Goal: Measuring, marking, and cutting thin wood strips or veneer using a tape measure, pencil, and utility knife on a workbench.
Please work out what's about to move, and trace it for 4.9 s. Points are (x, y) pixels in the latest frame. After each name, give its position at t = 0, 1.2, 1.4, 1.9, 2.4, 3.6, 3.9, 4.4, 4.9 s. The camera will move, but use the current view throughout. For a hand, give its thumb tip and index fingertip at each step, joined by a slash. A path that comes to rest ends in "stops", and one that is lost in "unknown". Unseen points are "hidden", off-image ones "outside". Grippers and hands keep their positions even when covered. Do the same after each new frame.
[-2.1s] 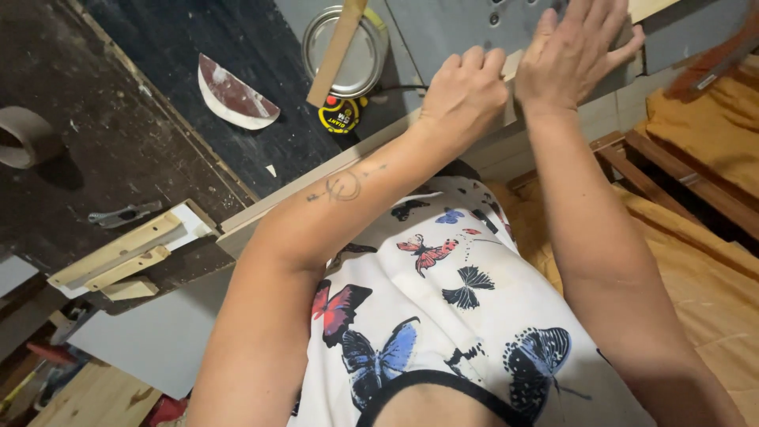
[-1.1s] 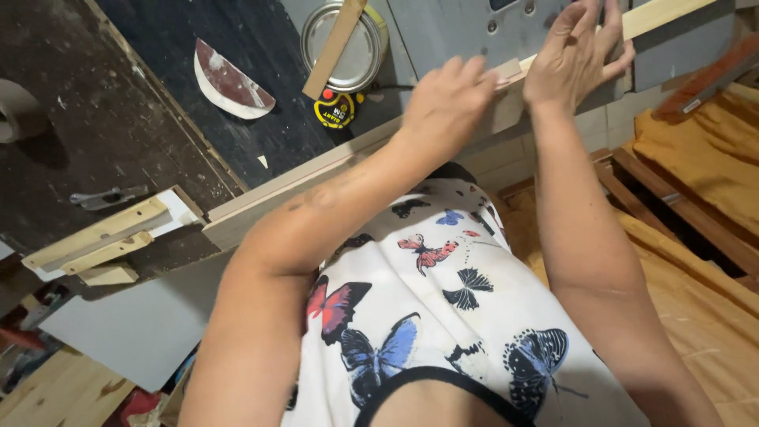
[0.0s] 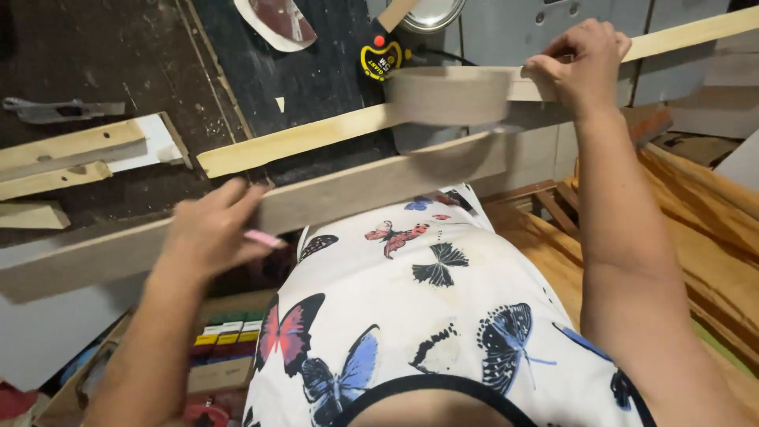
curled wood veneer strip: (457, 95) (607, 99) (615, 48) (582, 61) (522, 109) (299, 155) (283, 132) (274, 109) (238, 141)
gray-brown laminated board: (279, 211) (140, 108) (140, 63) (152, 52) stops
pink pencil: (263, 238) outside outside (224, 118) stops
yellow and black tape measure: (382, 59) (382, 59) (382, 59) (382, 59) (381, 94) (327, 226) (337, 212) (344, 190) (317, 218)
left hand: (276, 250)/(260, 192) outside/(57, 9) outside (387, 85)/(358, 32) (394, 112)/(386, 65) (338, 251)/(345, 208) (340, 232)/(353, 209) (345, 165)/(359, 139) (337, 200)/(338, 181)
right hand: (535, 60)/(546, 52) (531, 94)/(536, 87) (503, 117)/(524, 109) (479, 146)/(479, 117) (471, 166)/(474, 160) (347, 216)/(350, 200) (360, 197)/(357, 184) (369, 213)/(370, 195) (355, 199)/(351, 192)

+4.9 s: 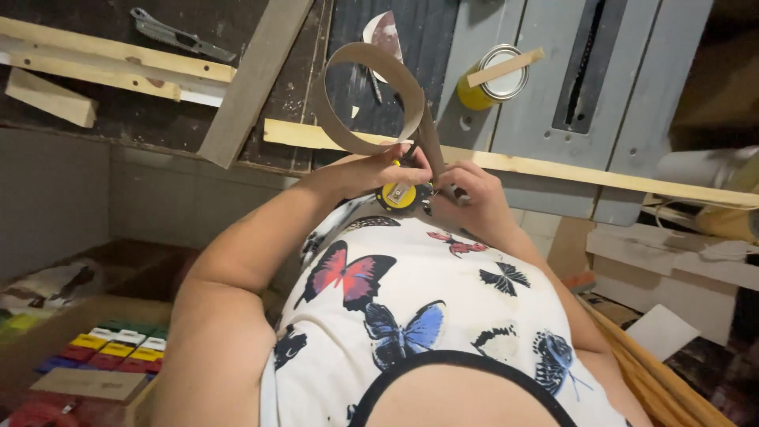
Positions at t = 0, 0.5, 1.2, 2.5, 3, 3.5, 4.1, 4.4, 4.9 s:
curled wood veneer strip: (377, 97) (407, 60) (422, 119) (440, 160) (429, 163) (421, 160) (418, 161) (418, 161) (440, 138)
yellow and black tape measure: (400, 193) (357, 183) (361, 209) (330, 200) (334, 200) (332, 199) (333, 197) (332, 198) (332, 206)
left hand: (438, 178)/(434, 170) (395, 186)/(390, 167) (397, 190)/(390, 200) (379, 203)/(369, 211) (380, 203)/(368, 212) (378, 201)/(363, 211) (375, 202)/(362, 212) (374, 202)/(362, 212) (371, 212)/(371, 216)
right hand: (434, 196)/(438, 185) (449, 184)/(461, 181) (434, 196)/(444, 153) (434, 205)/(429, 184) (432, 211)/(426, 189) (428, 211)/(421, 182) (426, 213)/(416, 175) (427, 213)/(418, 177) (435, 187)/(435, 159)

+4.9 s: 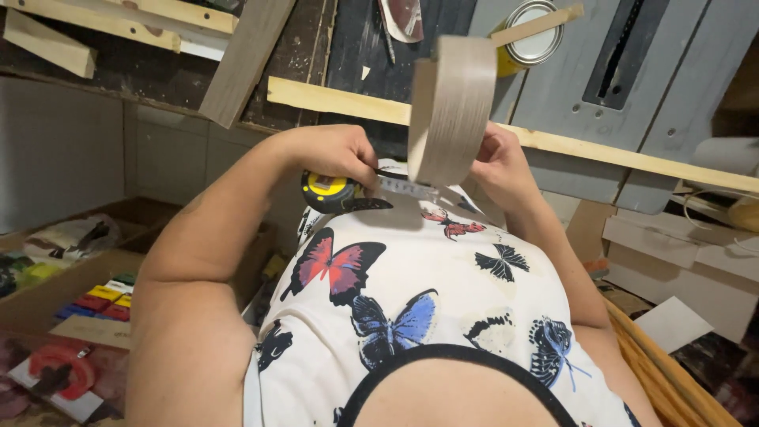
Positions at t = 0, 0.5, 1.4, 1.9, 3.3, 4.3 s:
curled wood veneer strip: (453, 109) (445, 76) (414, 83) (337, 99) (413, 122) (376, 121)
yellow and black tape measure: (328, 187) (338, 124) (337, 93) (336, 67) stops
left hand: (373, 190)/(374, 194) (354, 91)/(348, 98) (380, 64)/(399, 53) (187, 15)/(231, 13) (202, 85)/(243, 87) (298, 68)/(324, 90)
right hand: (445, 164)/(446, 132) (447, 167)/(469, 87) (440, 189)/(439, 127) (496, 165)/(497, 138) (587, 131)/(602, 126) (425, 147)/(425, 123)

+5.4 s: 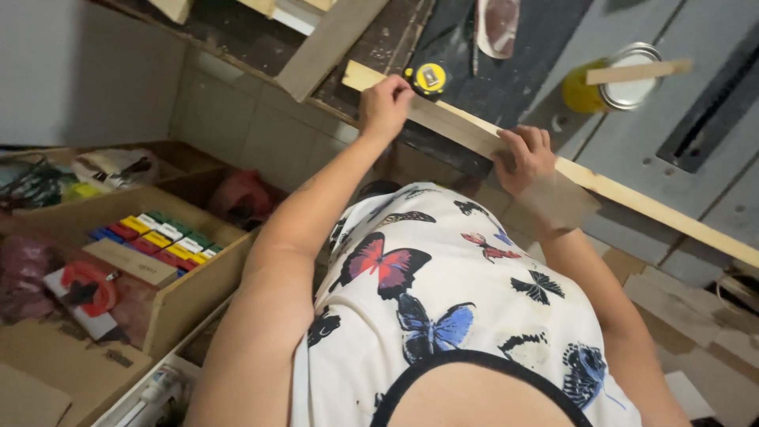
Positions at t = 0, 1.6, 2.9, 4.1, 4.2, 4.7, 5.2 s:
curled wood veneer strip: (474, 139) (562, 212) (553, 193) (548, 202) stops
gray utility knife: hidden (454, 76) (449, 133) (449, 130) (449, 129) (445, 128) (444, 126)
left hand: (410, 91)/(408, 92) (432, 102)/(472, 89) (411, 150)/(451, 132) (404, 128)/(458, 140) (404, 128)/(457, 139) (401, 127)/(454, 138) (399, 124)/(452, 136)
right hand: (499, 148)/(500, 131) (506, 184)/(496, 161) (503, 142)/(504, 157) (508, 146)/(517, 153) stops

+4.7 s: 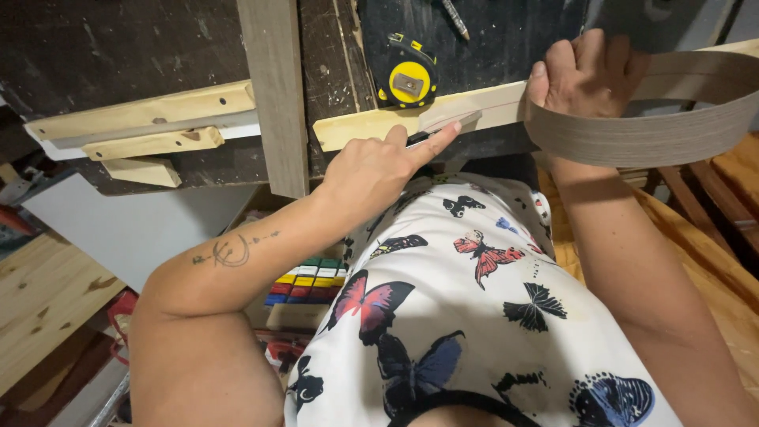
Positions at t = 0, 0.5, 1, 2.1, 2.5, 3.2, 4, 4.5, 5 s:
curled wood veneer strip: (643, 113) (642, 113) (644, 112) (635, 113) (637, 112) (635, 111) (657, 104) (640, 105) (724, 69)
gray utility knife: (436, 132) (434, 130) (428, 131) (412, 137) (401, 138) (386, 143) (494, 186) (532, 188) (478, 133)
left hand: (392, 157)/(456, 128) (388, 157)/(452, 128) (385, 159)/(445, 129) (369, 162)/(426, 132) (359, 164)/(418, 134) (344, 169)/(401, 138) (485, 209)/(490, 173) (515, 207)/(526, 175) (466, 157)/(468, 139)
right hand: (544, 67)/(561, 72) (549, 66)/(565, 71) (549, 66)/(567, 73) (554, 65)/(570, 69) (553, 65)/(572, 69) (548, 69)/(568, 71) (555, 62)/(570, 62) (547, 63)/(563, 70) (622, 34)/(634, 40)

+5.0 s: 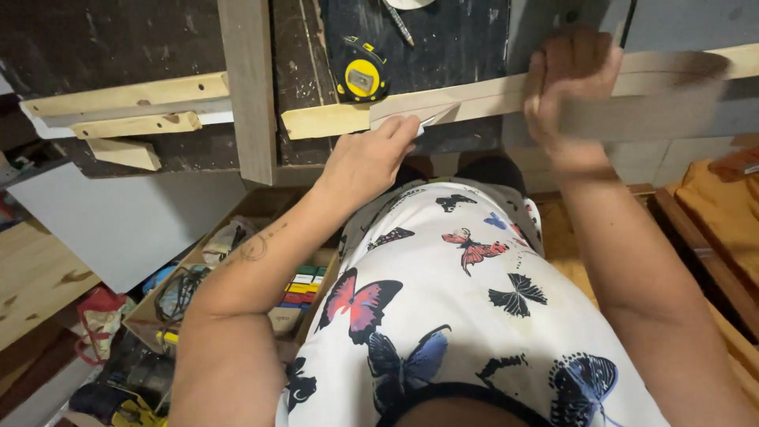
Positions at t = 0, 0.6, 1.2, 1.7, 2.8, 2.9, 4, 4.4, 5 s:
curled wood veneer strip: (623, 81) (613, 85) (626, 77) (624, 67) (622, 68) (624, 68) (647, 77) (640, 82) (638, 71)
gray utility knife: (420, 125) (422, 119) (424, 117) (423, 115) (413, 121) (410, 121) (449, 141) (621, 149) (443, 116)
left hand: (409, 145)/(411, 130) (386, 143)/(417, 111) (388, 139)/(410, 115) (388, 134)/(410, 113) (373, 142)/(394, 119) (372, 141)/(391, 119) (392, 174)/(430, 131) (569, 156)/(607, 126) (429, 138)/(429, 116)
right hand: (543, 49)/(552, 54) (541, 49)/(549, 54) (535, 52)/(548, 59) (540, 49)/(551, 57) (543, 50)/(554, 58) (542, 51)/(554, 58) (542, 55)/(558, 61) (534, 64)/(551, 63) (536, 62)/(552, 61)

